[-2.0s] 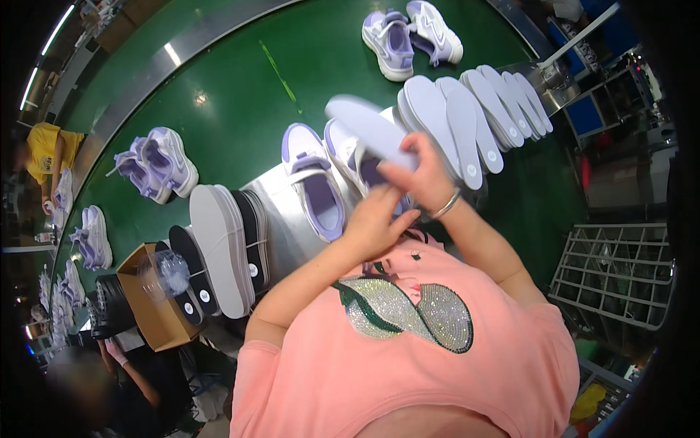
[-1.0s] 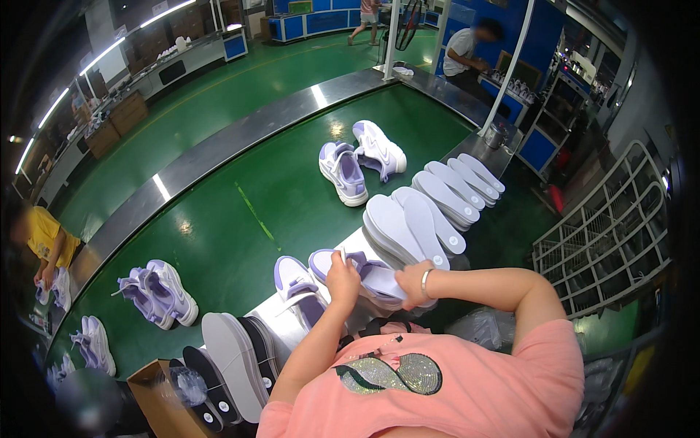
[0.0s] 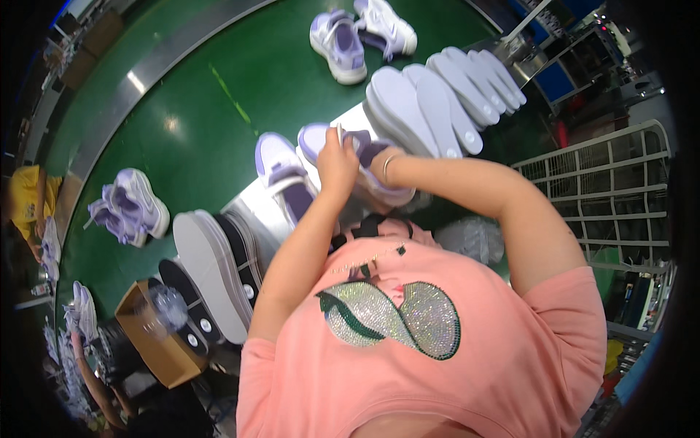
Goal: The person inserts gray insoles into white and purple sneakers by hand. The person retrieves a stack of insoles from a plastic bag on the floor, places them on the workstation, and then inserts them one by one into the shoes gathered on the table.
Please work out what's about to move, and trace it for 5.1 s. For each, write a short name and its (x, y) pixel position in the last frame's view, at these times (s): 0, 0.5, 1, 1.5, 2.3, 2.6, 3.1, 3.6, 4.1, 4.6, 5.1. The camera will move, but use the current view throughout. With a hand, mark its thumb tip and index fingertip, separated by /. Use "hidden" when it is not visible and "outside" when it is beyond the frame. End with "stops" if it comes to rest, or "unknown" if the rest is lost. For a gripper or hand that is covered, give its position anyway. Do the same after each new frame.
white and purple sneaker: (359, 166) (360, 169) (358, 171) (361, 166) (339, 161) stops
light gray insole: (402, 109) (402, 109) (402, 109) (402, 109) (395, 130) (342, 192) (332, 181) hidden hidden hidden hidden
left hand: (349, 138)/(338, 131) (346, 147)/(339, 140) (347, 153)/(340, 145) (349, 142)/(338, 129) (304, 182)/(285, 170) (295, 164)/(289, 155) (300, 162)/(290, 154) (305, 171)/(299, 158) (294, 173)/(283, 160) stops
right hand: (378, 179)/(377, 175) (400, 201)/(395, 190) (406, 212)/(402, 202) (396, 151)/(393, 143) (412, 148)/(411, 131) (380, 204)/(385, 197) (348, 190)/(348, 187) (328, 195)/(328, 187) (335, 193)/(335, 191) (330, 199)/(330, 195) (344, 206)/(346, 199)

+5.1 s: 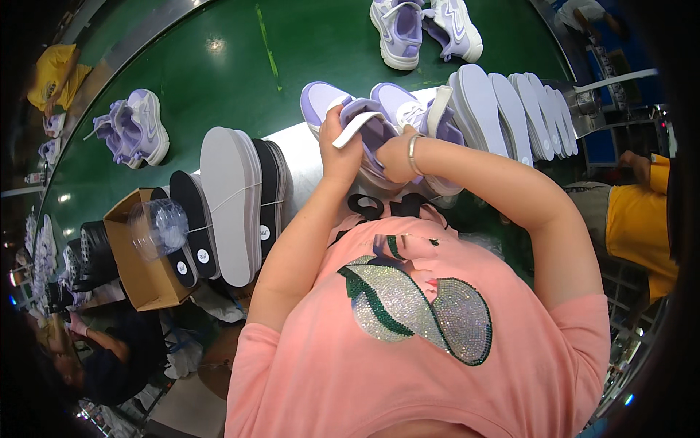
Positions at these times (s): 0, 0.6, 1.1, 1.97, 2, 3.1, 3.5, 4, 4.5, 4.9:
white and purple sneaker: (420, 123) (420, 123) (420, 123) (314, 51) (302, 46) (295, 45) stops
white and purple sneaker: (354, 131) (349, 142) (361, 126) (253, 46) (251, 40) (252, 47) stops
white and purple sneaker: (396, 33) (396, 33) (396, 33) (396, 33) (396, 33) (374, 97) (389, 113) (388, 123) (384, 129) (383, 121)
white and purple sneaker: (455, 28) (455, 28) (455, 28) (455, 28) (455, 28) (436, 60) (456, 81) stops
light gray insole: hidden (380, 171) (384, 150) hidden hidden hidden hidden hidden hidden hidden
light gray insole: hidden hidden hidden (491, 87) (491, 87) (491, 87) (491, 104) (509, 86) (490, 149) (414, 124)
left hand: (351, 123)/(343, 105) (343, 145)/(331, 134) (359, 114)/(342, 101) (288, 62)/(261, 37) (279, 54)/(250, 32) (399, 161)/(401, 146) (380, 121)/(360, 98) (375, 79)/(363, 97) (367, 88)/(367, 107) (367, 90)/(363, 107)
right hand: (394, 177)/(396, 171) (408, 161)/(396, 148) (395, 181)/(389, 164) (424, 92)/(423, 83) (425, 84)/(424, 75) (443, 140)/(440, 126) (490, 121)/(499, 110) (512, 103)/(514, 105) (469, 185)/(468, 179) (415, 155)/(414, 143)

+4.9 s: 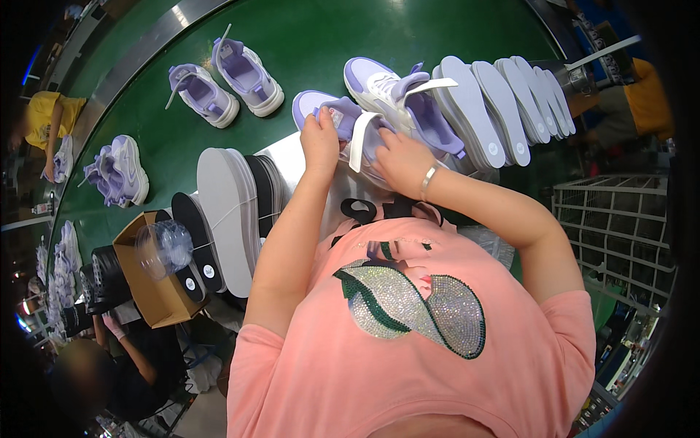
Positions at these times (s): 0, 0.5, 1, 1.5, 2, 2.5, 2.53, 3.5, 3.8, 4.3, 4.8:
white and purple sneaker: (348, 136) (348, 136) (353, 136) (356, 135) (358, 131) (372, 135) (366, 135) (356, 117) stops
white and purple sneaker: (402, 109) (402, 109) (402, 109) (402, 109) (402, 109) (402, 109) (402, 109) (411, 105) (424, 106) (434, 118) (421, 124)
light gray insole: (501, 111) (501, 111) (501, 111) (501, 111) (501, 111) (501, 111) (501, 111) (501, 111) (503, 95) (520, 111) (441, 134)
left hand: (326, 106)/(327, 122) (328, 107)/(332, 121) (331, 105)/(339, 118) (335, 105)/(336, 119) (335, 97)/(351, 108) (340, 90)/(354, 103) (341, 89)/(353, 102) (222, 146)/(197, 132) (415, 94)/(423, 57) (422, 89)/(405, 77) (414, 95)/(405, 95)
right hand: (383, 169)/(382, 155) (387, 164)/(388, 160) (389, 165)/(384, 162) (412, 185)/(413, 176) (396, 177)/(379, 149) (364, 111)/(364, 110) (368, 110)/(368, 111) (437, 164)/(438, 148) (498, 111)/(508, 101) (519, 110)/(515, 120) (447, 155)/(450, 140)

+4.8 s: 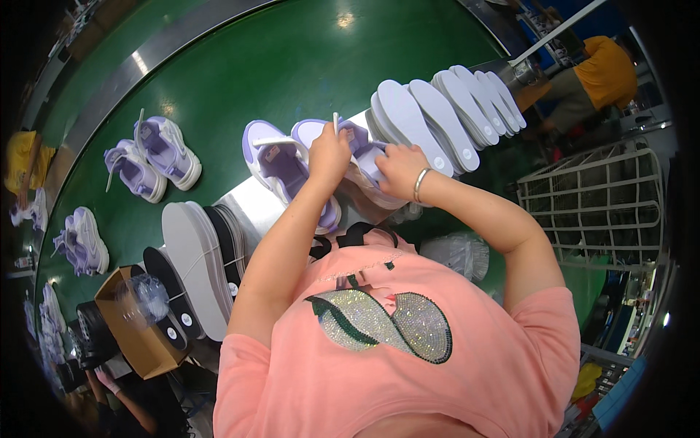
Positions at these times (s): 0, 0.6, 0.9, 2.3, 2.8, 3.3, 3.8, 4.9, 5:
white and purple sneaker: (281, 170) (281, 170) (281, 170) (236, 127) (180, 122) stops
white and purple sneaker: (350, 162) (346, 161) (348, 159) (296, 111) (218, 102) stops
light gray insole: (374, 166) hidden hidden (302, 135) hidden hidden hidden hidden hidden
banded bundle of gray insoles: (197, 268) (197, 268) (197, 268) (197, 268) (190, 255) (184, 262) (345, 153) (463, 344) (456, 352)
left hand: (344, 131)/(337, 132) (339, 133)/(337, 132) (340, 134)/(335, 132) (273, 123)/(242, 95) (216, 247)/(172, 234) (202, 277)/(161, 253) (252, 203)/(295, 155) (390, 284)/(394, 272) (370, 293)/(373, 278)
right hand: (385, 185)/(387, 169) (370, 178)/(366, 176) (356, 174)/(354, 168) (438, 241)/(423, 212) unknown

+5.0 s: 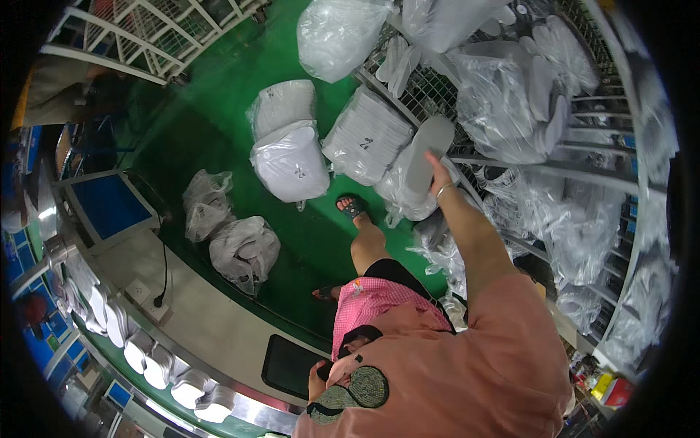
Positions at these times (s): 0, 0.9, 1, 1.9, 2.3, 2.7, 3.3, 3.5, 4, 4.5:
white and mauve sneaker: hidden (100, 330) (100, 330) (100, 330) (100, 331) (97, 321) (102, 333) (103, 338) (108, 350) (108, 350)
left hand: (336, 374)/(324, 364) (370, 372)/(373, 368) (369, 375)/(371, 370) (254, 419)/(257, 409) (226, 401)/(237, 397) (227, 400)/(236, 398) (240, 404)/(238, 395) (240, 404)/(236, 397) (263, 359)/(254, 356) (202, 220)/(212, 226)
right hand: (429, 151)/(422, 155) (410, 265)/(413, 263) (368, 272)/(371, 268) (195, 364)/(198, 359) (108, 326)/(94, 321) (100, 323)/(87, 304) (134, 314)/(131, 304) (260, 270)/(263, 262) (316, 257)/(316, 255) (240, 207)/(240, 206)

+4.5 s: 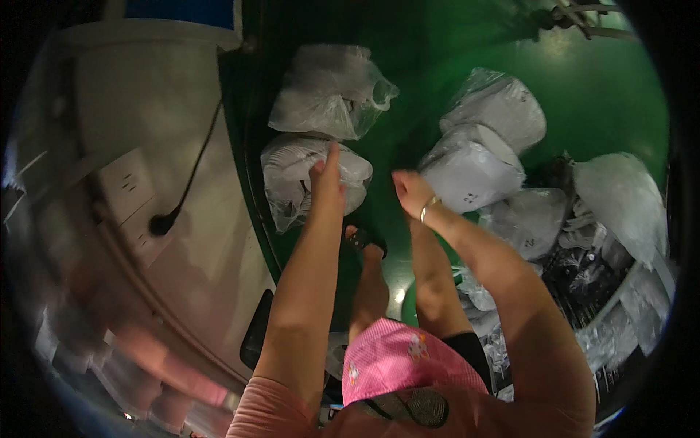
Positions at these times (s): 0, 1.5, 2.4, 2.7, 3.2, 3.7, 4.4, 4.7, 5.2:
clear plastic bag of insoles: (331, 93) (308, 131) (342, 93) (342, 93) (342, 93) (342, 93) (342, 93) (342, 93) hidden
thick stack of gray insoles: hidden (318, 111) (384, 163) (368, 334) outside outside outside outside (242, 406)
left hand: (333, 146)/(331, 157) (255, 201)/(266, 189) (315, 205)/(310, 192) (295, 388)/(359, 283) outside outside outside outside (247, 411)/(248, 398)
right hand: (399, 182)/(395, 177) (310, 116)/(302, 93) (411, 173)/(407, 109) (462, 413)/(509, 261) unknown

